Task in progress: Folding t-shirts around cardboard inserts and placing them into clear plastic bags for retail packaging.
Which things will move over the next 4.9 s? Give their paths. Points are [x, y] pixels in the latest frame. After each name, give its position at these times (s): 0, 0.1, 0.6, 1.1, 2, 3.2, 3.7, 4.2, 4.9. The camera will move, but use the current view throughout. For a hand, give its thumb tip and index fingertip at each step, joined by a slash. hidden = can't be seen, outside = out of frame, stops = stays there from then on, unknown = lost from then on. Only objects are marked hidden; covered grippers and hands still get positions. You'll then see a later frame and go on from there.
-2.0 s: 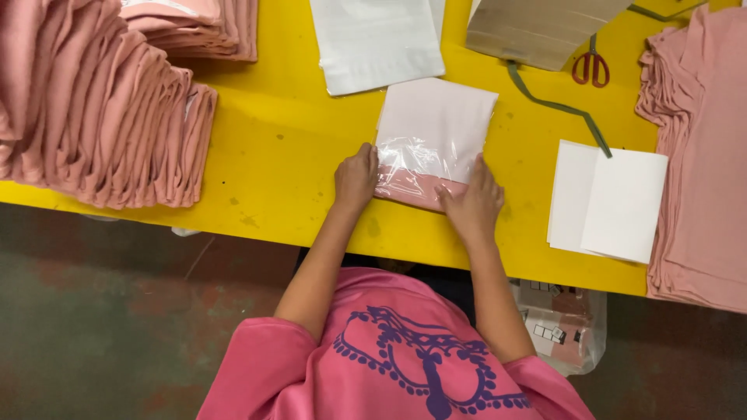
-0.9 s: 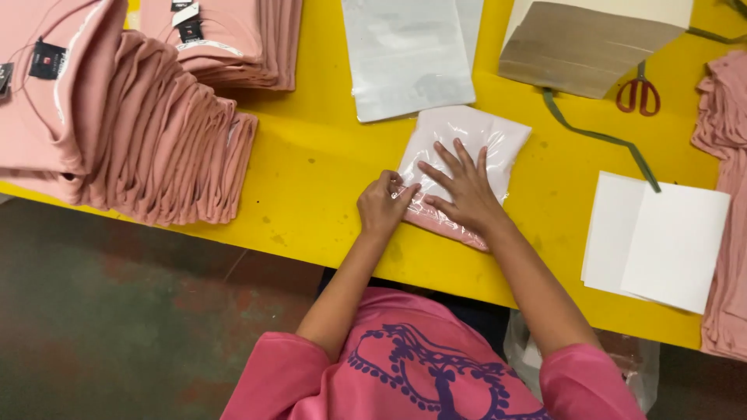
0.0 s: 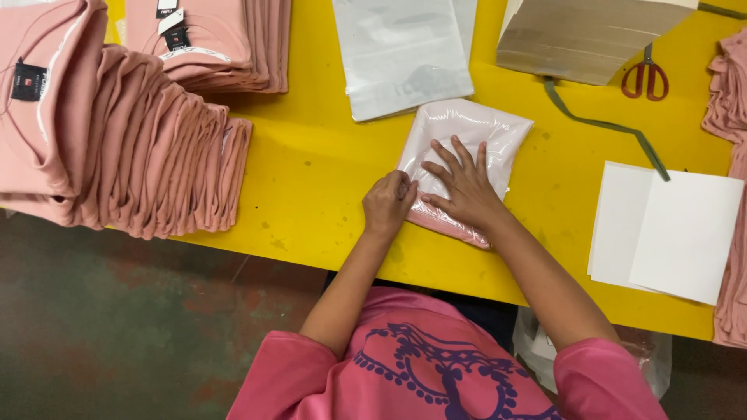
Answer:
bagged pink t-shirt: [461, 171] [461, 171] [460, 171] [455, 191] [455, 210] outside [620, 370] [620, 370] hidden
left hand: [414, 183]/[406, 183] [414, 183]/[406, 183] [414, 182]/[406, 180] [409, 207]/[387, 190] [397, 280]/[420, 225] [466, 242]/[468, 239] [468, 238]/[470, 236] [445, 232]/[451, 230] [244, 91]/[224, 81]
right hand: [420, 199]/[422, 166] [420, 199]/[423, 166] [418, 199]/[417, 164] [415, 225]/[413, 192] [458, 296]/[460, 265] outside [475, 361]/[474, 349] [573, 371]/[590, 375] [553, 259]/[559, 243]

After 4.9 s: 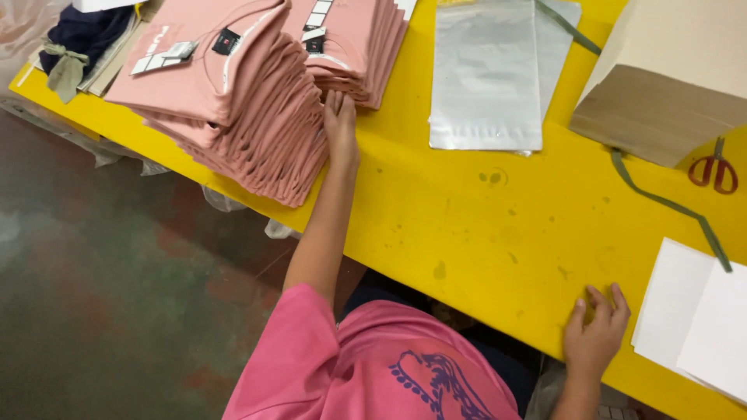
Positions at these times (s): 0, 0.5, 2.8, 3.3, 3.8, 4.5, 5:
folded pink t-shirt with tags: [333, 26] [317, 23] [470, 219] [460, 232] [480, 232] [488, 197] [495, 203]
left hand: [347, 101]/[330, 93] [323, 42]/[308, 74] [453, 244]/[474, 222] [438, 224]/[451, 212] [434, 212]/[445, 201] [489, 218]/[493, 180] [482, 206]/[491, 168]

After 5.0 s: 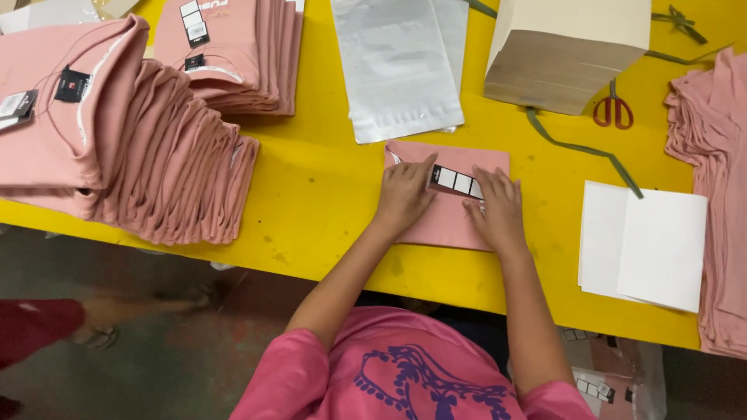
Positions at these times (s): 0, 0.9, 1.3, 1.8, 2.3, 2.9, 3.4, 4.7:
left hand: [434, 194]/[435, 155] [444, 199]/[432, 161] [447, 202]/[432, 160] [441, 204]/[442, 162] [445, 205]/[447, 168] [446, 207]/[449, 170] [450, 211]/[447, 165] [392, 191]/[379, 173]
right hand: [465, 201]/[474, 169] [477, 197]/[472, 180] [483, 198]/[470, 183] [462, 203]/[471, 178] [460, 205]/[466, 182] [454, 210]/[460, 185] [457, 209]/[458, 189] [715, 300]/[720, 292]

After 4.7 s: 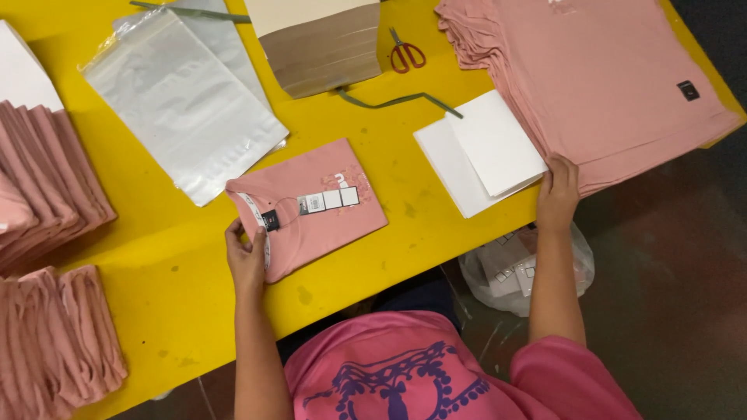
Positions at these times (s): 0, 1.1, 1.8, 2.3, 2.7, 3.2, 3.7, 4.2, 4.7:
folded pink t-shirt with tags: [309, 208] [318, 208] [262, 216] [190, 261] [266, 244] [289, 244] [324, 231] [323, 223] [324, 222]
folded white paper insert: [498, 144] [527, 148] [630, 146] [437, 162] [386, 206] [390, 205] [406, 176] stops
left hand: [260, 231]/[240, 221] [291, 229]/[287, 218] [233, 255]/[232, 228] [166, 319]/[167, 302] [231, 283]/[234, 268] [253, 278]/[257, 262] [294, 252]/[298, 240] [294, 244]/[297, 232] [295, 245]/[289, 232]
right hand: [548, 167]/[547, 160] [597, 154]/[583, 134] [710, 181]/[723, 157] [480, 198]/[477, 207] [432, 218]/[437, 196] [432, 204]/[427, 199] [442, 206]/[437, 216] stops

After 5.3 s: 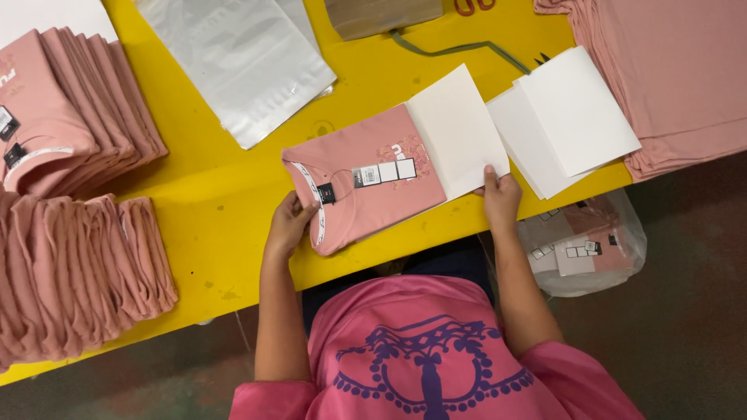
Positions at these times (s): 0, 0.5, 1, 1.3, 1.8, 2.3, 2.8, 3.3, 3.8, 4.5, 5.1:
folded white paper insert: [456, 134] [455, 134] [454, 134] [454, 131] [400, 160] [398, 158] [404, 166] stops
clear plastic bag: [237, 61] [237, 61] [237, 61] [237, 61] [237, 61] [237, 61] [237, 61] [237, 61] [214, 36] [212, 35] [218, 33]
left hand: [319, 202]/[311, 190] [318, 207]/[312, 195] [308, 211]/[276, 189] [375, 196]/[376, 162] [347, 170]/[327, 150] [396, 182]/[385, 158] [357, 140]/[347, 129] [281, 104]/[264, 90] [241, 64]/[238, 76] [260, 99]/[258, 94] [266, 86]/[259, 94]
right hand: [490, 168]/[483, 180] [489, 168]/[482, 182] [488, 168]/[481, 182] [491, 174]/[486, 173] [418, 219]/[401, 198] [390, 229]/[386, 205] stops

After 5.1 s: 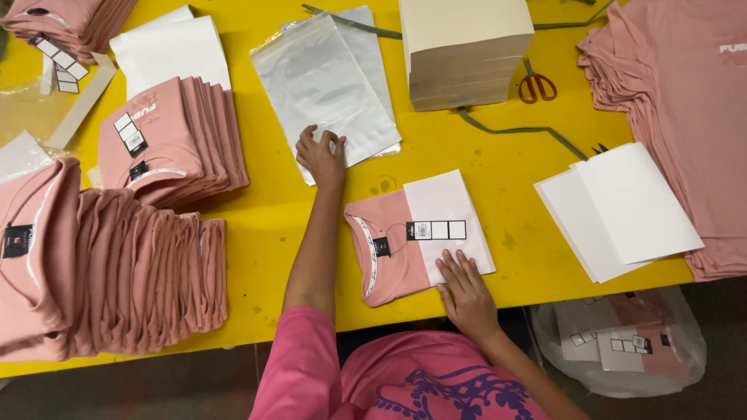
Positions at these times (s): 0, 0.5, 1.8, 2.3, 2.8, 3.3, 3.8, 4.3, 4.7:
clear plastic bag: [326, 99] [369, 134] [541, 189] [549, 192] [554, 190] [552, 183] [556, 176] [543, 176] [537, 187]
left hand: [342, 140]/[335, 146] [377, 159]/[373, 169] [456, 173]/[456, 155] [467, 166]/[476, 165] [474, 160]/[485, 147] [471, 158]/[468, 141] [470, 156]/[467, 129] [456, 165]/[458, 161] [446, 173]/[461, 163]
right hand: [437, 284]/[435, 262] [436, 283]/[435, 259] [521, 220]/[562, 207] [533, 226]/[547, 211] [540, 222]/[553, 216] [550, 225]/[569, 221] [540, 227]/[539, 218] [521, 233]/[530, 214] [510, 249]/[516, 239]

